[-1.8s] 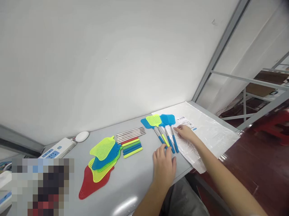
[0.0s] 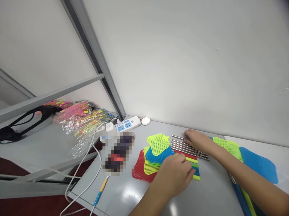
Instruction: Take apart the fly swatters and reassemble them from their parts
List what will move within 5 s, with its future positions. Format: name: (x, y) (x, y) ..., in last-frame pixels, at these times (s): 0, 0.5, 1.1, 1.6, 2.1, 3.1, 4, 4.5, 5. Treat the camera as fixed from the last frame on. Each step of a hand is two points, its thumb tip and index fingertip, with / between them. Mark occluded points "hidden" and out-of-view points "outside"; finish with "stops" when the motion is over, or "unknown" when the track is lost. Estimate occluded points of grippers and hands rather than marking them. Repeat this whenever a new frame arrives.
metal rod: (182, 139) (222, 152) outside outside outside outside outside outside outside
yellow-green handle grip: (194, 177) (194, 177) (201, 184) (207, 201) outside outside (185, 210) outside (201, 209)
left hand: (194, 171)/(188, 173) (195, 179)/(191, 178) (198, 192)/(197, 185) (197, 195)/(197, 188) (193, 207)/(198, 208) (164, 183)/(173, 184) (163, 171)/(173, 189) (178, 177)/(188, 197) (180, 185)/(190, 190)
right hand: (186, 139)/(188, 141) (232, 160)/(228, 159) outside outside outside outside/(188, 206) outside outside outside

